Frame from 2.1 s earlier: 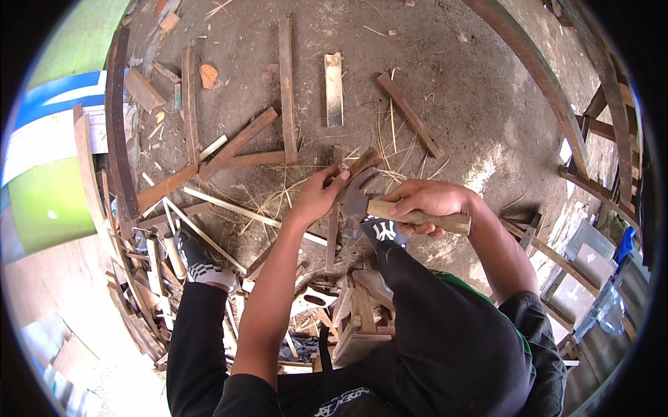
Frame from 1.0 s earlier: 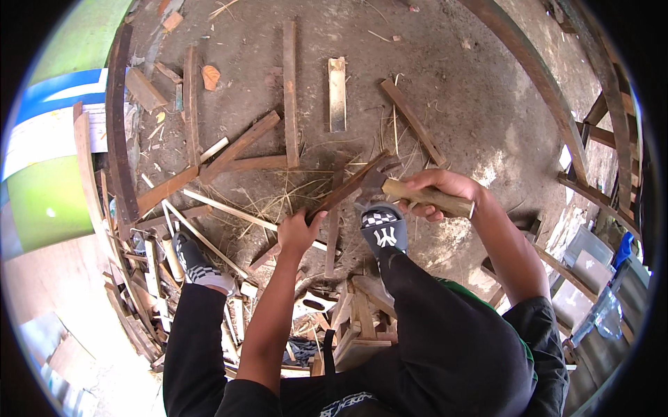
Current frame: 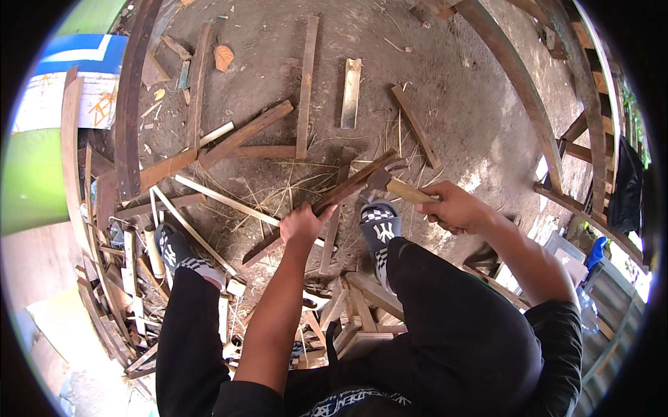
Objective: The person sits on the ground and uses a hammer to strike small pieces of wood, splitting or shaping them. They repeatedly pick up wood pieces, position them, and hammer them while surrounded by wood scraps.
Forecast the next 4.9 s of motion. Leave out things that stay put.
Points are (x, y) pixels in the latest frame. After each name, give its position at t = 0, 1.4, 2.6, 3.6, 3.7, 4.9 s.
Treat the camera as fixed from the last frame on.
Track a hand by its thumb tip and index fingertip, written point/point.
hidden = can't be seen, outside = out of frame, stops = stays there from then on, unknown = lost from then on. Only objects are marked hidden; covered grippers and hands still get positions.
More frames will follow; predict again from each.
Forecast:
claw hammer with wooden handle: (402, 189) (374, 200) (424, 411) (246, 333) (241, 320) (421, 180)
long reddish-brown wooden plank: (327, 201) (326, 202) (126, 239) (114, 298) (110, 296) (74, 295)
left hand: (335, 208)/(305, 215) (338, 200)/(313, 215) (217, 263)/(222, 267) (136, 302)/(140, 281) (124, 303)/(134, 279) (42, 300)/(41, 282)
right hand: (418, 208)/(416, 202) (370, 224)/(378, 226) (426, 321)/(436, 285) (262, 225)/(269, 228) (265, 213)/(272, 216) (355, 126)/(358, 135)

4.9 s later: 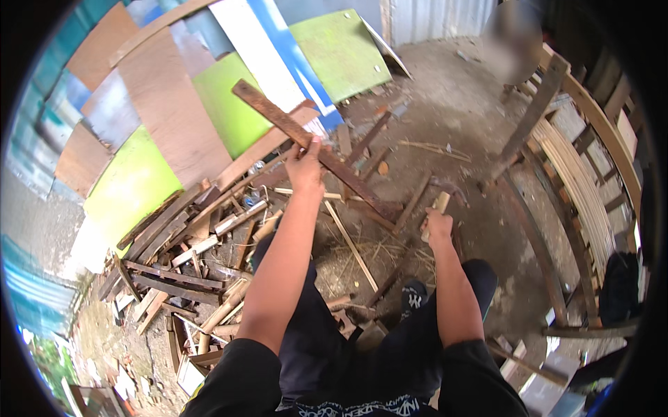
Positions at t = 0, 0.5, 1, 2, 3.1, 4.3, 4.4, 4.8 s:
claw hammer with wooden handle: (441, 202) (436, 252) (444, 258) stops
long reddish-brown wooden plank: (322, 155) (312, 192) (334, 192) (369, 175) (269, 258) (254, 249) (256, 240) (269, 173)
hand saw: (342, 323) (342, 323) (342, 323) (342, 323) (342, 323) (304, 309) (305, 300) (349, 239)
left hand: (316, 138)/(312, 138) (291, 167)/(299, 173) (294, 164)/(307, 168) (251, 179)/(269, 171) (229, 311)/(232, 307) (216, 320)/(219, 312) (209, 315)/(214, 308) (146, 246)/(156, 231)
right hand: (427, 208)/(427, 215) (438, 257)/(449, 256) (413, 221)/(403, 225) (472, 171)/(469, 168) (338, 241)/(343, 248) (332, 295)/(328, 272) (334, 281)/(333, 266) (383, 232)/(387, 221)

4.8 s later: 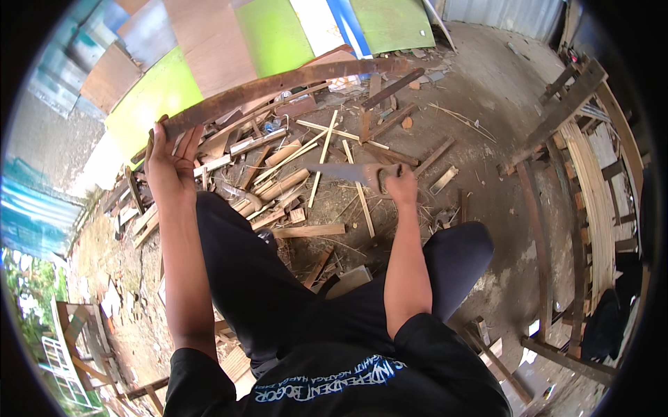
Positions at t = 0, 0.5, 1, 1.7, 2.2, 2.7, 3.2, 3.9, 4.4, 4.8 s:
long reddish-brown wooden plank: (287, 80) (356, 68) (410, 152) (409, 185) (423, 186) (400, 186) (399, 184) (401, 178) (406, 192) (399, 185)
hand saw: (355, 173) (522, 158) (464, 223) (457, 193) stops
short brown wooden slat: (391, 154) (391, 154) (391, 154) (391, 154) (382, 157) (349, 160) (342, 165) (354, 133) stops
left hand: (156, 127)/(169, 118) (241, 73)/(256, 73) (342, 110)/(348, 119) (369, 150)/(371, 160) (365, 167)/(364, 157) (327, 173)/(324, 162) (337, 185)/(341, 177) (361, 150)/(363, 153) (346, 154)/(348, 159) (362, 152)/(354, 155)
right hand: (390, 174)/(397, 166) (545, 205)/(558, 207) (477, 244)/(478, 248) (425, 205)/(426, 189) (435, 207)/(440, 196) (410, 202)/(413, 188) (407, 197)/(409, 184) (420, 199)/(415, 180) (420, 206)/(418, 187) (407, 201)/(408, 183)

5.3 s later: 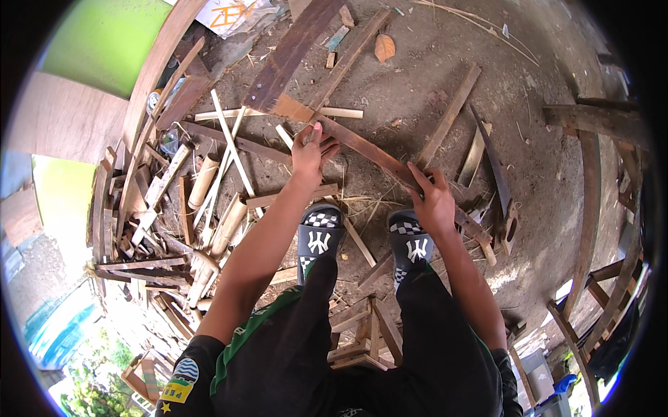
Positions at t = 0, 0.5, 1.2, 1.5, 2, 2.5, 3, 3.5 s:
long reddish-brown wooden plank: (400, 172) (403, 165) (398, 172) (397, 169) (390, 172) (386, 176) stops
wooden chair frame section: (309, 115) (309, 115) (309, 115) (311, 117) (307, 122) (300, 123) (278, 115) (274, 115)
left hand: (319, 124)/(314, 129) (326, 123)/(315, 125) (325, 127)/(317, 129) (325, 125)/(317, 125) (319, 130)/(327, 133) (310, 133)/(318, 133) (284, 132)/(297, 125) (279, 135)/(294, 124)
right hand: (413, 192)/(411, 165) (421, 184)/(416, 156) (413, 191)/(423, 164) (409, 177)/(428, 164) (407, 183)/(421, 171) (406, 188)/(419, 170) (395, 190)/(429, 161) (396, 194)/(428, 163)

